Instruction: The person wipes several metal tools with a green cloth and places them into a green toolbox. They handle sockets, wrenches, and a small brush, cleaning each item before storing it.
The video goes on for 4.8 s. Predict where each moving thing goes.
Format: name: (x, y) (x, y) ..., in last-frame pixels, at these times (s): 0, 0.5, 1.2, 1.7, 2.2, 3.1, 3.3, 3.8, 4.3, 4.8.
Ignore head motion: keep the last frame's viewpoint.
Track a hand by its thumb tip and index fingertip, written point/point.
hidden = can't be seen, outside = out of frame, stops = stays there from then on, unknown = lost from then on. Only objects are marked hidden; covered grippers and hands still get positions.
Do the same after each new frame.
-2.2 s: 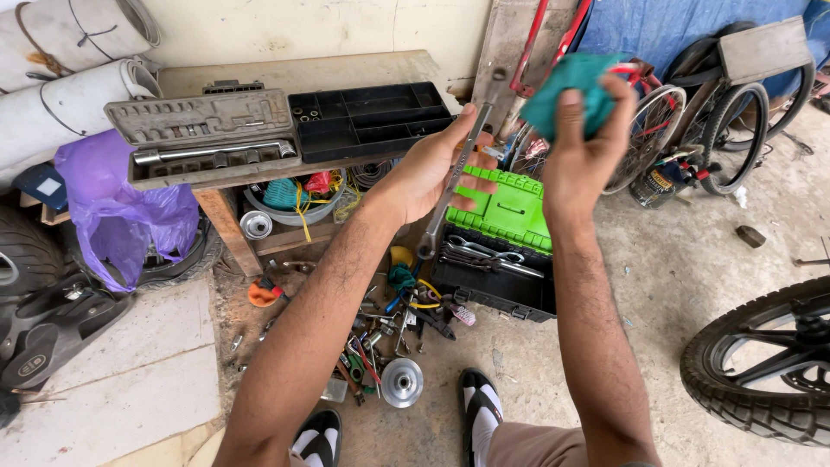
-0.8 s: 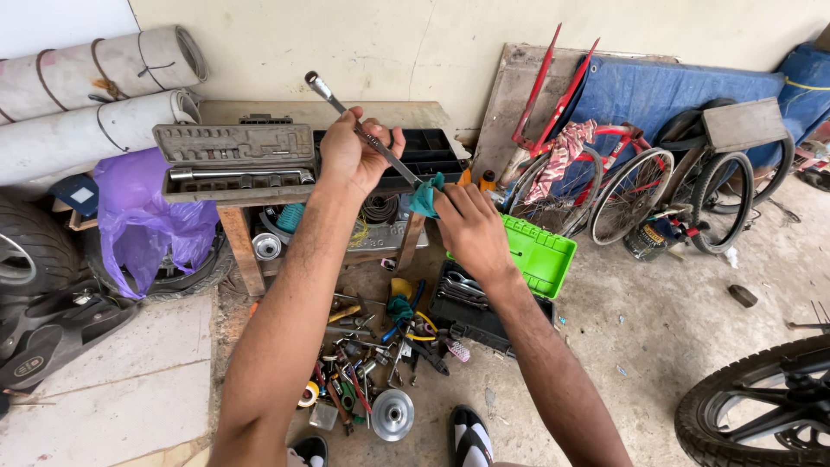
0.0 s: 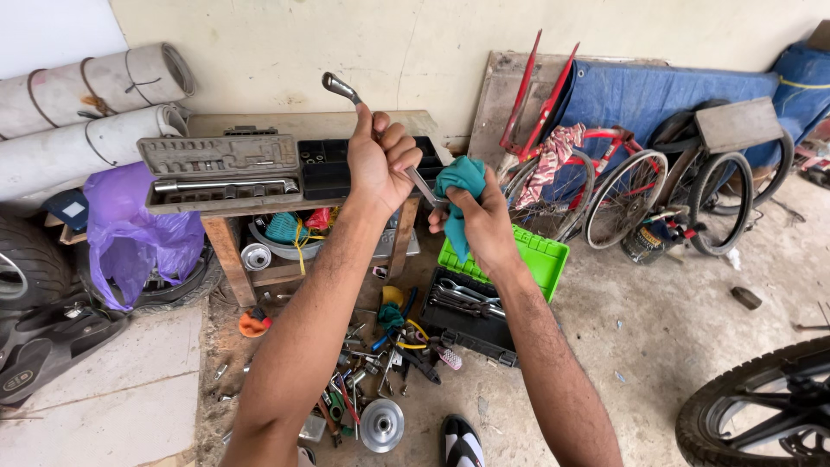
long dark steel ring wrench: (393, 149) (458, 195) (460, 261) (470, 300) (467, 308) (462, 309) (462, 309) (462, 307) (455, 307) (455, 307)
teal green wiping cloth: (459, 195) (492, 234) (493, 283) (521, 316) (518, 322) (507, 324) (507, 324) (485, 322) (504, 308) (450, 316)
left hand: (356, 103)/(379, 131) (434, 153)/(447, 187) (447, 253)/(457, 263) (437, 308)/(432, 310) (432, 318)/(428, 317) (434, 319)/(430, 318) (435, 319)/(430, 318) (434, 320)/(430, 317) (422, 316)/(418, 313) (387, 327)/(385, 325)
right hand: (451, 186)/(453, 172) (481, 203)/(482, 208) (482, 285)/(485, 284) (483, 316)/(487, 314) (484, 322)/(486, 320) (476, 320)/(483, 315) (476, 320)/(482, 316) (474, 325)/(482, 312) (492, 295)/(498, 292) (436, 306)/(438, 303)

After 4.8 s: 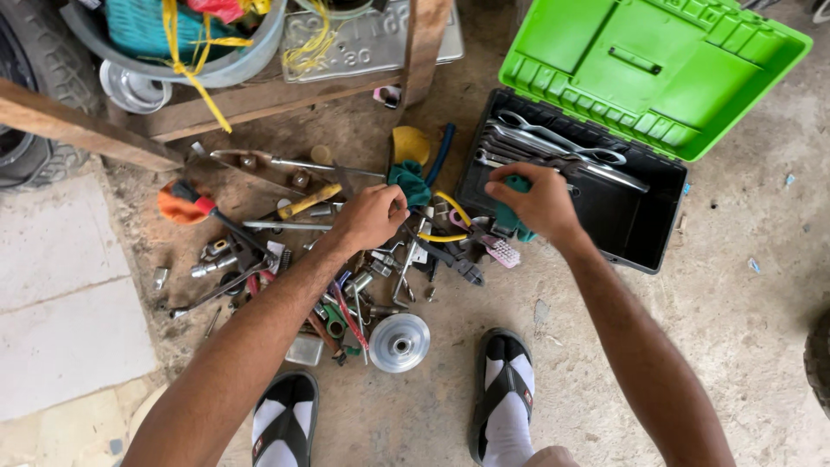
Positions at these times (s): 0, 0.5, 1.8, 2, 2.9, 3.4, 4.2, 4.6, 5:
teal green wiping cloth: (514, 208) (406, 257) (392, 279) (402, 303) outside outside outside outside outside
shiny offset ring wrench: hidden (366, 249) (342, 250) (358, 244) (361, 423) outside outside outside outside
left hand: (404, 214)/(399, 209) (347, 252)/(344, 244) (341, 269)/(337, 260) (360, 272)/(368, 266) outside/(422, 429) outside outside outside outside/(350, 466)
right hand: (488, 189)/(493, 179) (388, 250)/(385, 240) (371, 269)/(378, 266) (380, 280)/(391, 275) (490, 451)/(437, 395) outside unknown

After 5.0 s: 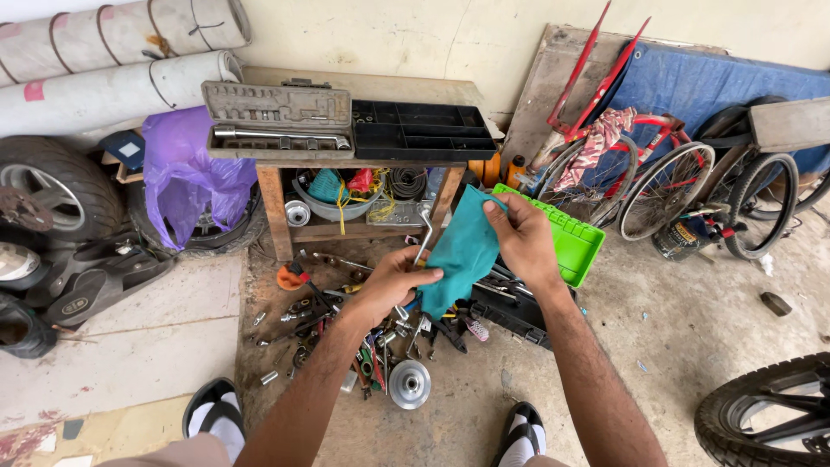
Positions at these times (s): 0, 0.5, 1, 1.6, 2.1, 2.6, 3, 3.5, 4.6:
teal green wiping cloth: (463, 250) (422, 264) (430, 285) (455, 278) (453, 242) (459, 263) (460, 271) (455, 255) (488, 232)
shiny offset ring wrench: (418, 257) (391, 245) (400, 252) (392, 253) (437, 268) (438, 285) (437, 281) (439, 281) (428, 262)
left hand: (440, 275)/(436, 270) (415, 236)/(419, 250) (433, 287)/(433, 261) (426, 287)/(423, 264) (442, 265)/(443, 296) (440, 276)/(432, 311) (436, 281)/(424, 315) (436, 272)/(430, 309) (435, 266)/(417, 268)
right hand: (485, 206)/(479, 209) (434, 290)/(427, 271) (443, 280)/(433, 266) (470, 269)/(466, 264) (489, 226)/(467, 226) (464, 248)/(458, 233) (465, 260)/(460, 241) (466, 237)/(450, 219) (499, 206)/(482, 224)

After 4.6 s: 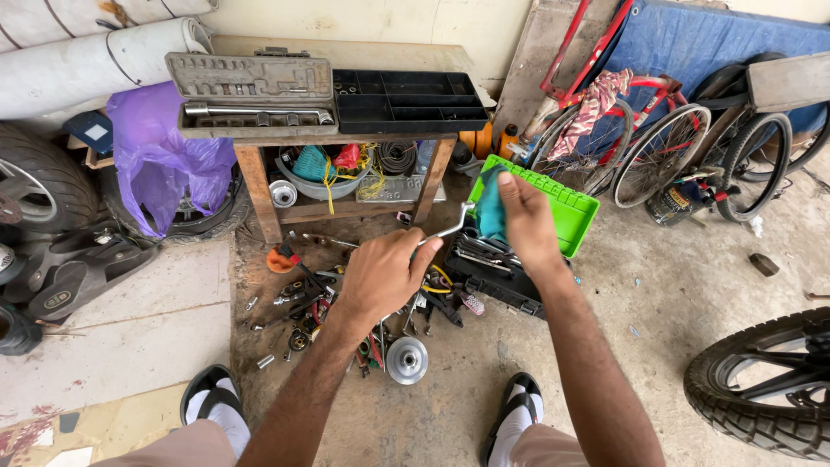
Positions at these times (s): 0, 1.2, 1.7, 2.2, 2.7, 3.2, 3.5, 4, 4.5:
teal green wiping cloth: (492, 205) (508, 207) (464, 221) (432, 256) (438, 257) (442, 228) (457, 194) (499, 177) (512, 165)
shiny offset ring wrench: (429, 239) (478, 238) (470, 194) (417, 232) (401, 223) (390, 209) (405, 199) (457, 224) (451, 222)
left hand: (437, 243)/(418, 246) (463, 265)/(456, 290) (463, 277)/(451, 273) (403, 208)/(418, 214) (371, 199)/(387, 200) (350, 194)/(365, 195) (359, 196)/(371, 195) (426, 244)/(429, 243) (442, 243)/(437, 262)
right hand: (503, 177)/(484, 197) (526, 178)/(505, 188) (469, 201)/(455, 222) (423, 247)/(428, 266) (427, 268)/(431, 269) (431, 236)/(424, 227) (462, 195)/(448, 196) (502, 167)/(494, 181) (520, 155)/(498, 164)

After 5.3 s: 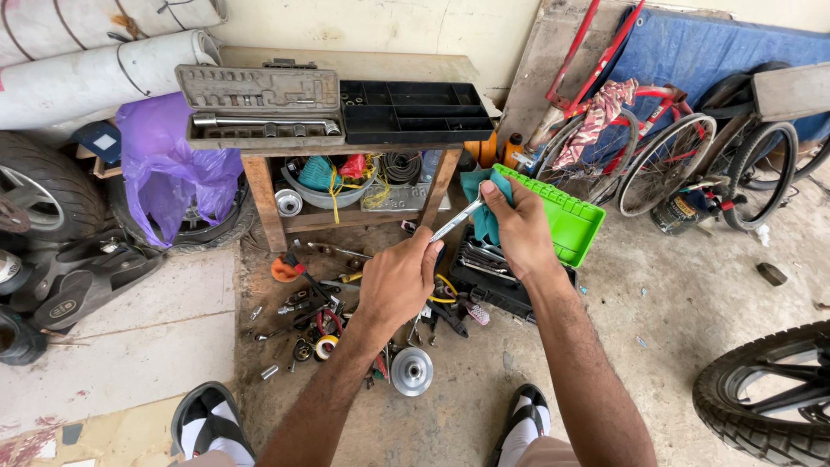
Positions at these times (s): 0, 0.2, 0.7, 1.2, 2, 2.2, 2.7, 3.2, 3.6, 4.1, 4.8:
teal green wiping cloth: (484, 202) (485, 195) (502, 203) (529, 229) (498, 208) (498, 213) (491, 217) (490, 220) (495, 209) (476, 213) (520, 200)
shiny offset ring wrench: (450, 226) (450, 226) (459, 228) (470, 248) (471, 229) (472, 239) (460, 243) (461, 236) (458, 231) (448, 232) (487, 241)
left hand: (439, 242)/(425, 250) (442, 246)/(430, 250) (448, 241)/(450, 274) (459, 257)/(449, 290) (471, 247)/(470, 257) (478, 250)/(476, 258) (462, 255)/(445, 255) (450, 254)/(432, 256) (445, 246)/(425, 252) (436, 247)/(432, 251) (470, 278)/(465, 297)
right hand: (487, 182)/(474, 185) (487, 180)/(477, 189) (516, 182)/(491, 179) (529, 210)/(514, 200) (525, 186)/(494, 174) (521, 188)/(498, 188) (503, 183)/(494, 197) (500, 177)/(499, 202) (513, 175)/(500, 191) (504, 181)/(470, 184) (543, 172)/(522, 193)

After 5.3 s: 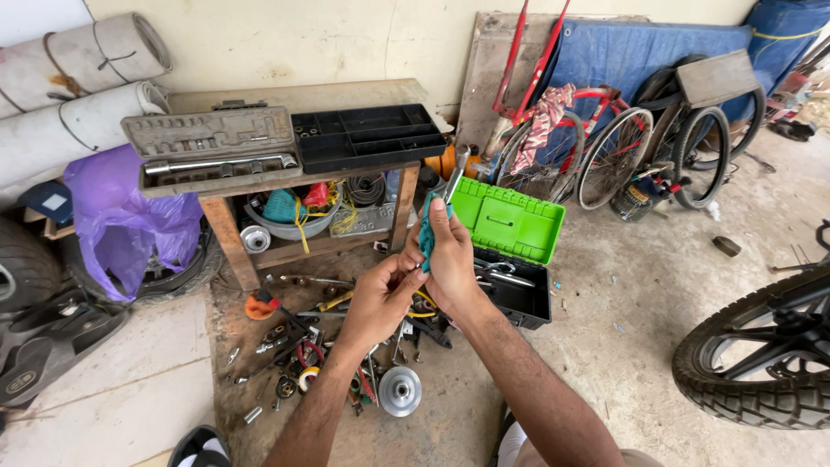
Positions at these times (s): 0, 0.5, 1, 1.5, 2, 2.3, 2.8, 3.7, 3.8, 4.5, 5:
teal green wiping cloth: (429, 231) (403, 251) (392, 276) (404, 268) (423, 249) (434, 243) (460, 212) (467, 203) (467, 201) (449, 211) (410, 218)
shiny offset ring wrench: (445, 201) (400, 218) (370, 244) (363, 242) (371, 235) (378, 235) (412, 234) (451, 253) (453, 256) (414, 236) (394, 234)
left hand: (421, 274)/(419, 280) (381, 245)/(393, 233) (357, 233)/(374, 231) (336, 230)/(357, 226) (338, 227)/(357, 221) (348, 227)/(367, 220) (398, 247)/(403, 230) (442, 283)/(446, 255) (437, 280)/(447, 258) (409, 253)/(424, 243) (396, 258)/(392, 222)
right hand: (443, 201)/(426, 219) (402, 228)/(394, 251) (379, 269)/(389, 279) (390, 273)/(400, 271) (417, 260)/(404, 249) (429, 254)/(414, 241) (455, 213)/(444, 204) (471, 203)/(460, 204) (471, 200)/(462, 204) (448, 202)/(430, 206) (431, 208)/(396, 206)

